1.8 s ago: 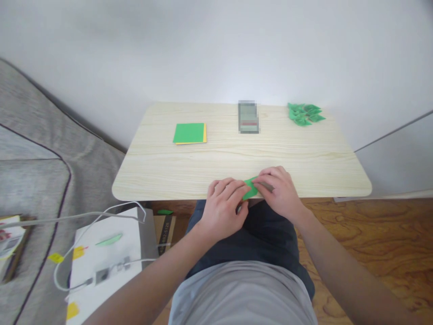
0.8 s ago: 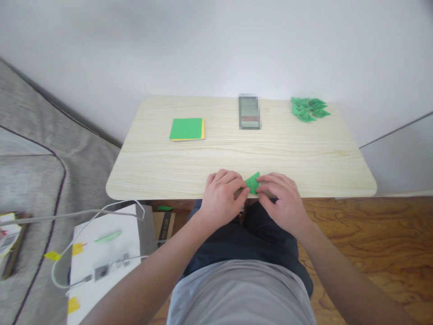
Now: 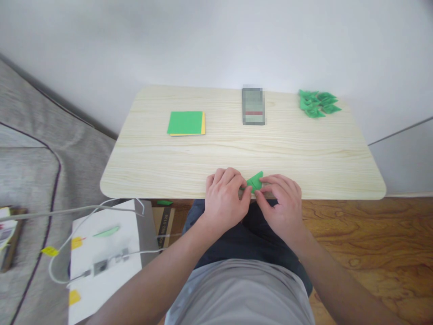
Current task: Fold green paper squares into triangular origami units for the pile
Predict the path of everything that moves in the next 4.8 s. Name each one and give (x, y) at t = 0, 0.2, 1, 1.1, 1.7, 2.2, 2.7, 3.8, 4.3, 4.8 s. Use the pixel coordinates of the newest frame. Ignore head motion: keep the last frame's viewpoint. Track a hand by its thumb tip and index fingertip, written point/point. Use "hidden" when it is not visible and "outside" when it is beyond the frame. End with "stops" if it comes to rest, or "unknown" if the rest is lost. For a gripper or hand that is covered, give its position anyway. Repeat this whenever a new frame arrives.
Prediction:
folded green origami paper: (254, 183) (253, 183) (252, 183) (253, 183) (252, 184) (256, 199) (263, 188) (248, 183) stops
left hand: (249, 188)/(245, 189) (249, 188)/(246, 189) (248, 187)/(243, 188) (248, 187)/(242, 188) (241, 184)/(245, 182) (251, 218)/(260, 206) (247, 183)/(259, 184) (246, 189)/(246, 186) (243, 188)/(245, 190) (240, 185)/(241, 187)
right hand: (259, 191)/(260, 193) (260, 192)/(257, 187) (258, 194)/(256, 190) (259, 194)/(256, 190) (261, 194)/(252, 189) (267, 203)/(258, 202) (263, 185)/(260, 184) (259, 188)/(255, 186) (255, 189)/(252, 188) (256, 186)/(257, 187)

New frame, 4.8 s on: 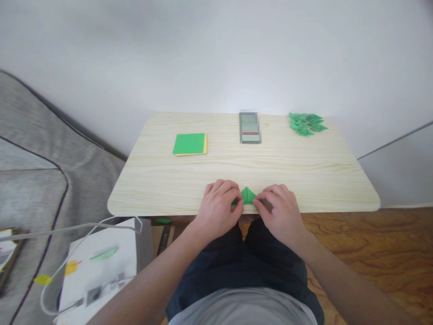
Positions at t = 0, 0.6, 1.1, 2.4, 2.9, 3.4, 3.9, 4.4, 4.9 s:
folded green origami paper: (247, 196) (247, 196) (247, 196) (250, 202) (250, 201) (250, 196) (250, 194) (249, 196) (251, 209)
left hand: (240, 200)/(242, 202) (235, 200)/(235, 200) (232, 200)/(242, 191) (243, 202)/(243, 204) (243, 204)/(242, 205) (242, 199)/(237, 202) (243, 196)/(235, 199) (242, 199)/(235, 202) (254, 205)/(243, 217)
right hand: (256, 201)/(257, 201) (256, 200)/(260, 201) (261, 197)/(259, 197) (262, 202)/(260, 203) (261, 202)/(261, 203) (259, 199)/(264, 202) (259, 198)/(265, 202) (262, 199)/(259, 195) (263, 219)/(256, 214)

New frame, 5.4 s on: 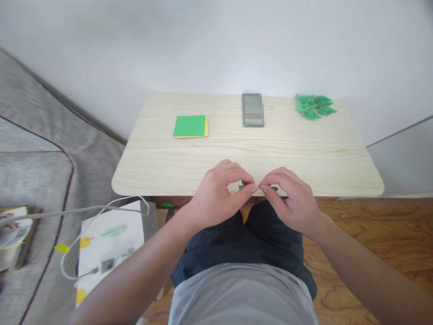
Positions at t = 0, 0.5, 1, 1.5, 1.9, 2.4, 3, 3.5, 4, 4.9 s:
folded green origami paper: (257, 188) (256, 186) (257, 159) (262, 73) (259, 18) outside (271, 18) outside (268, 5) (273, 5)
left hand: (257, 186)/(256, 187) (253, 182)/(249, 186) (251, 150)/(244, 157) (256, 42)/(250, 60) outside/(250, 6) (264, 3)/(258, 23) (265, 29)/(254, 50) outside/(257, 13) outside/(256, 20) outside/(261, 21)
right hand: (266, 189)/(261, 189) (269, 186)/(268, 187) (270, 156)/(270, 163) (284, 74)/(284, 89) (276, 26)/(272, 38) (273, 9)/(271, 28) (279, 10)/(278, 33) (277, 8)/(274, 40) outside/(274, 28) outside/(275, 12)

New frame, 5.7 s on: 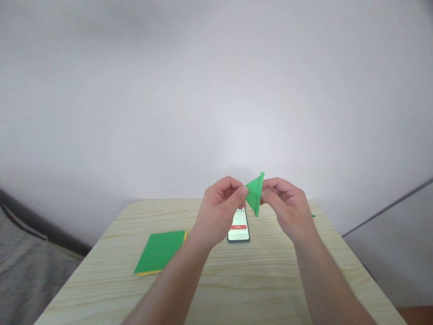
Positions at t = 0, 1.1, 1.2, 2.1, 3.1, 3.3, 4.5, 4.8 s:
folded green origami paper: (255, 193) (271, 208) (270, 206) (254, 196) (247, 198) (249, 200) (256, 195) (259, 200)
left hand: (250, 187)/(247, 197) (265, 207)/(265, 196) (263, 205)/(263, 194) (248, 187)/(245, 187) (247, 186)/(241, 187) (251, 191)/(246, 193) (254, 193)/(252, 198) (257, 197)/(255, 204)
right hand: (259, 192)/(257, 190) (255, 206)/(257, 206) (253, 203)/(256, 203) (258, 197)/(254, 189) (259, 204)/(252, 194) (260, 200)/(255, 194) (264, 195)/(265, 190) (263, 196)/(266, 193)

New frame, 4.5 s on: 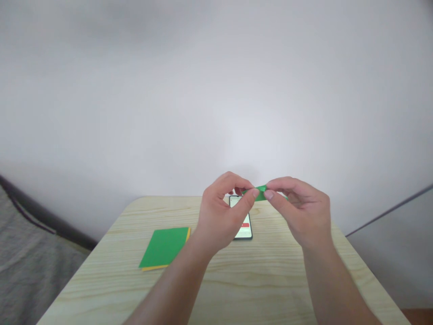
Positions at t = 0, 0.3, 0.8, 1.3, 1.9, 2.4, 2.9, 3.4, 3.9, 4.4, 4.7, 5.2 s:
folded green origami paper: (260, 192) (263, 198) (263, 198) (262, 197) (261, 197) (278, 209) (248, 275) (249, 285) (250, 288) (247, 286) (249, 287) (250, 289)
left hand: (257, 190)/(256, 196) (261, 195)/(259, 201) (262, 195)/(260, 202) (259, 195)/(258, 201) (258, 194)/(256, 201) (274, 208)/(271, 214) (243, 282)/(249, 276) (240, 289)/(247, 290) (240, 293)/(245, 294) (237, 291)/(242, 293) (239, 290)/(243, 295) (239, 292)/(244, 297)
right hand: (268, 193)/(269, 188) (267, 194)/(270, 191) (266, 195)/(269, 197) (265, 197)/(265, 197) (265, 199)/(264, 199) (281, 225)/(278, 228) (262, 283)/(256, 286) (255, 288)/(250, 290) (256, 292)/(250, 293) (252, 290)/(246, 288) (252, 288)/(247, 288) (254, 287)/(249, 290)

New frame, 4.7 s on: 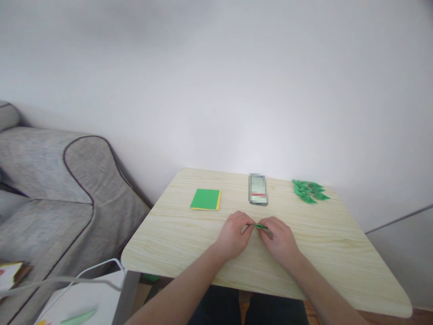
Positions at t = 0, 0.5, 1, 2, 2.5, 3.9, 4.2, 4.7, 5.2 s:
left hand: (253, 226)/(255, 229) (253, 226)/(256, 229) (253, 228)/(260, 228) (260, 241)/(264, 236) (261, 238)/(260, 239) (258, 229)/(254, 231) (256, 229)/(255, 229) stops
right hand: (262, 229)/(258, 227) (263, 228)/(260, 230) (269, 231)/(263, 229) (271, 240)/(264, 237) (269, 239)/(264, 235) (269, 229)/(271, 234) (270, 230)/(271, 230) (272, 232)/(269, 230) (263, 232)/(263, 231)

